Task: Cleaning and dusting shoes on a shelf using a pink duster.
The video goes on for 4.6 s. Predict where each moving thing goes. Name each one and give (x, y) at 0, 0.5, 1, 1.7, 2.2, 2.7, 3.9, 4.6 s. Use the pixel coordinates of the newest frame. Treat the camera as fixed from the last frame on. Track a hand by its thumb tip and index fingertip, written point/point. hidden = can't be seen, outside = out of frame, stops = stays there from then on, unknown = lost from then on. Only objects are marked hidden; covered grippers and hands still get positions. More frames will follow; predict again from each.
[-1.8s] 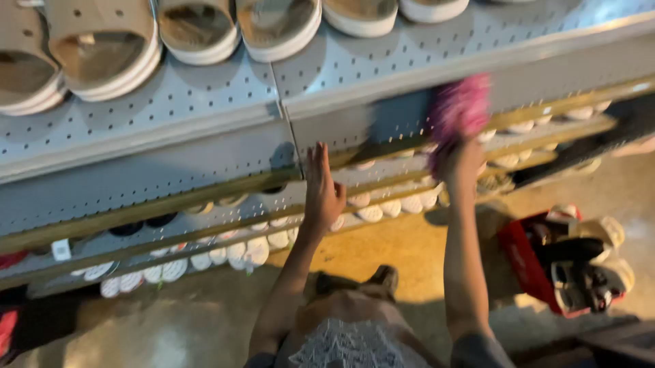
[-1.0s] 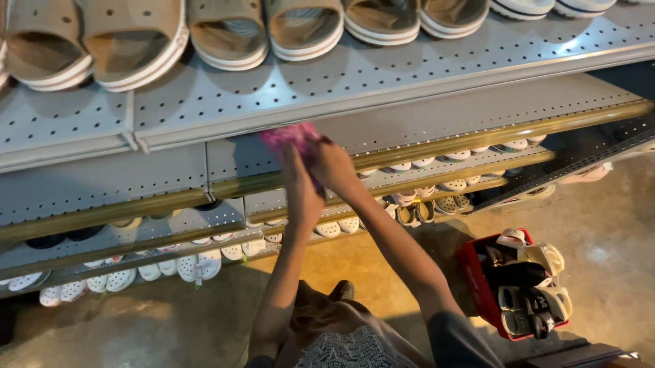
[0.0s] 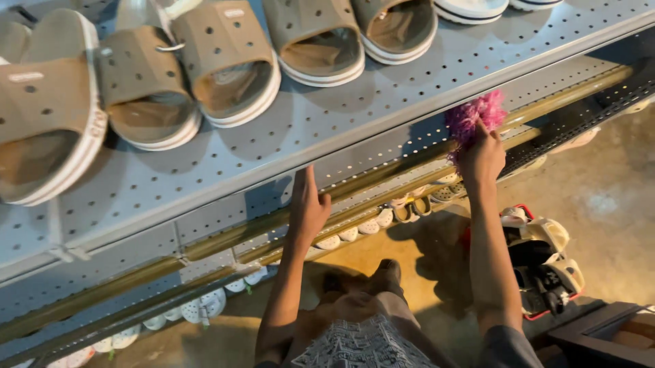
pink fluffy duster: (474, 120) (471, 122) (398, 129) (419, 133) (508, 93) (531, 77) (364, 243) (474, 238)
left hand: (325, 194)/(308, 163) (363, 178)/(349, 145) (367, 159)/(344, 135) (426, 161)/(409, 123) (436, 157)/(418, 120) (437, 170)/(422, 140) (398, 264)/(394, 255) (480, 276)/(478, 263)
right hand: (462, 143)/(466, 147) (462, 153)/(470, 120) (402, 101)/(405, 98) (444, 157)/(435, 139) (530, 106)/(515, 113) (525, 106)/(538, 85) (429, 278)/(421, 235) (511, 289)/(509, 274)

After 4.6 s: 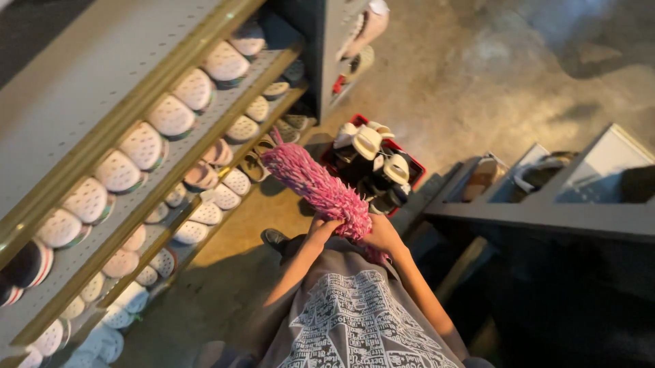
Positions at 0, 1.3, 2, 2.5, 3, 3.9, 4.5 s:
pink fluffy duster: (317, 190) (443, 185) (445, 189) (434, 142) (306, 138) (177, 197) (121, 219)
cream Adidas slide: (367, 142) (367, 142) (399, 151) (356, 141) (212, 259) outside outside
cream Adidas slide: (396, 170) (396, 170) (426, 170) (395, 122) (244, 194) (83, 300) (5, 295)
left hand: (342, 219)/(340, 206) (385, 168)/(381, 171) (385, 173)/(383, 168) (354, 177)/(346, 167) (269, 257)/(251, 247) outside (19, 367)/outside
right hand: (352, 232)/(352, 215) (408, 194)/(410, 189) (415, 197)/(417, 194) (403, 179)/(404, 169) (320, 210)/(314, 193) (214, 280)/(205, 258) (150, 271)/(144, 246)

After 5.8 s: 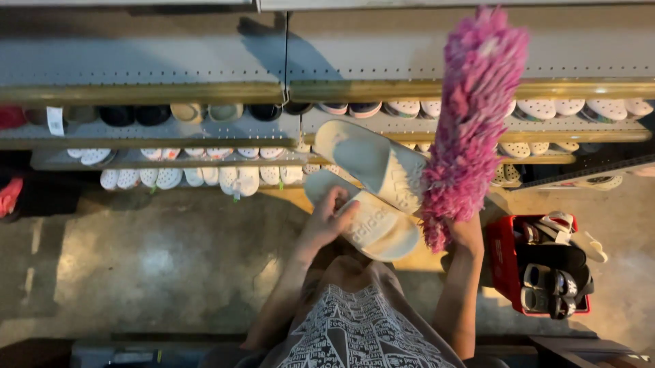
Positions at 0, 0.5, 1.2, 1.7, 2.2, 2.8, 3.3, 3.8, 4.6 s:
pink fluffy duster: (471, 128) (449, 154) (467, 136) (428, 190) (413, 184) (427, 177) (455, 173) (496, 174) (453, 203)
cream Adidas slide: (363, 216) (417, 270) (429, 243) (386, 134) (416, 123) (433, 136) (391, 151) (395, 143) (379, 130)
cream Adidas slide: (374, 166) (392, 197) (402, 193) (401, 164) (431, 160) (379, 165) (416, 191) (421, 176) (414, 158)
left hand: (356, 206)/(347, 203) (387, 252)/(377, 227) (407, 221)/(407, 207) (371, 170)/(389, 153) (377, 174)/(395, 160) (388, 173)/(404, 165) (395, 173)/(406, 169) (382, 168)/(392, 158) (369, 152)/(386, 137)
right hand: (438, 209)/(448, 186) (461, 220)/(469, 193) (481, 216)/(486, 197) (456, 251)/(459, 242) (459, 240)/(463, 240) (464, 236)/(466, 235) (486, 231)/(486, 231) (490, 227)/(486, 226) (449, 247)/(446, 247)

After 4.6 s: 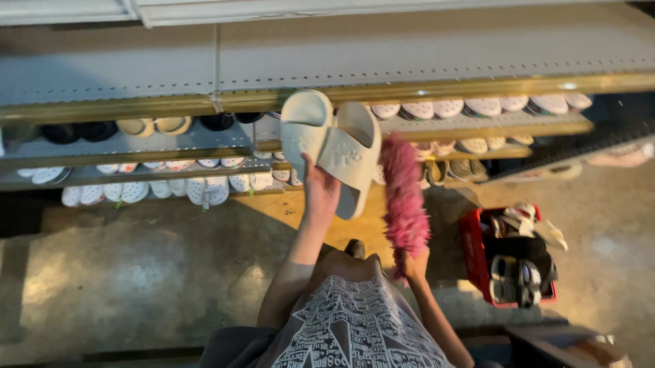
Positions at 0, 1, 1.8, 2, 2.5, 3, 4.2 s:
pink fluffy duster: (404, 199) (385, 196) (393, 172) (381, 156) (364, 144) (402, 137) (393, 151)
cream Adidas slide: (305, 133) (275, 86) (278, 75) stops
cream Adidas slide: (351, 158) (335, 81) (334, 82) (340, 84) (358, 79) (351, 87) (375, 64)
left hand: (305, 155)/(323, 139) (309, 47)/(297, 46) (315, 136)/(315, 108) (317, 136)/(310, 121) (320, 135)/(312, 110) (326, 133)/(325, 119) (377, 121)/(369, 91)
right hand: (402, 244)/(401, 243) (387, 245)/(386, 241) (392, 225)/(389, 220) (384, 214)/(381, 210) (396, 193)/(391, 183) (405, 194)/(402, 185) (420, 225)/(424, 218)

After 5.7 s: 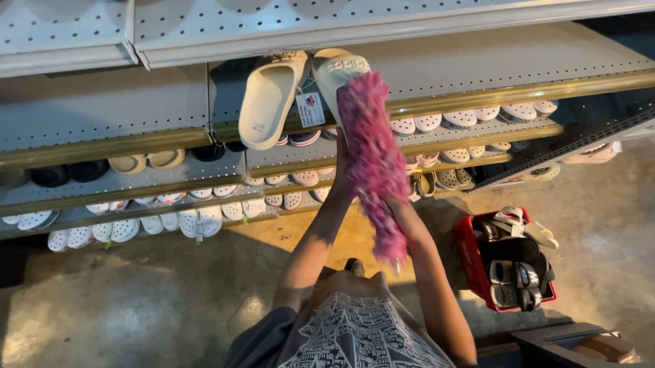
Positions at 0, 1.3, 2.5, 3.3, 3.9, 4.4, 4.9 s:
pink fluffy duster: (374, 158) (378, 175) (384, 131) (441, 190) (408, 166) (391, 146) (361, 150)
cream Adidas slide: (343, 90) (349, 88) (379, 109) (353, 97) (355, 114) (341, 129) (324, 122)
left hand: (337, 128)/(369, 114) (362, 139)/(347, 115) (362, 151)/(371, 161) (322, 113)/(358, 108) (336, 131)/(333, 120) (331, 146)/(346, 137) (283, 126)/(317, 116)
right hand: (388, 196)/(379, 190) (397, 232)/(392, 225) (383, 147)/(370, 147) (446, 247)/(439, 232) (410, 224)/(406, 221) (400, 201)/(395, 189) (381, 205)/(382, 197)

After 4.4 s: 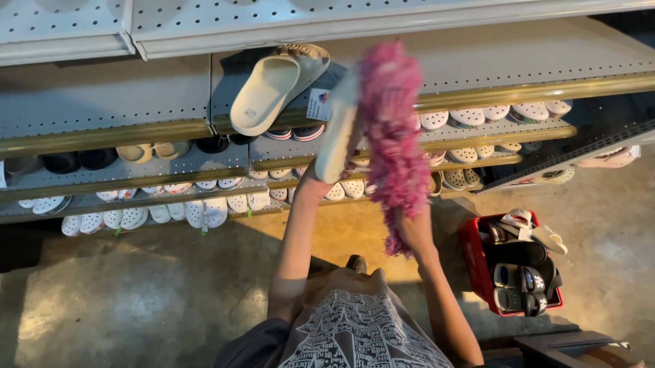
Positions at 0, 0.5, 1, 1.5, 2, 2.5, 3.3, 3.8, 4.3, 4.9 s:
pink fluffy duster: (394, 143) (363, 146) (350, 169) (404, 120) (385, 133) (335, 174) (412, 148) (408, 167) (369, 169) (359, 193)
cream Adidas slide: (275, 89) (275, 89) (275, 89) (275, 89) (275, 89) (275, 89) (275, 89) (275, 89) (309, 102) (297, 102)
cream Adidas slide: (341, 125) (322, 118) (336, 106) (332, 129) (328, 127) (350, 103) (359, 88) (358, 81) stops
left hand: (333, 142)/(349, 133) (285, 121)/(320, 111) (293, 123)/(317, 113) (299, 137)/(326, 129) (305, 126)/(334, 119) (308, 112)/(338, 110) (366, 118)/(347, 92) (306, 89)/(275, 80) (307, 143)/(308, 137) (291, 121)/(314, 106)
right hand: (402, 199)/(398, 186) (382, 203)/(383, 194) (398, 213)/(401, 210) (397, 183)/(394, 175) (393, 189)/(389, 179) (394, 209)/(396, 203) (413, 191)/(411, 189) (407, 220)/(405, 222) (386, 229)/(385, 217) (387, 250)/(379, 237)

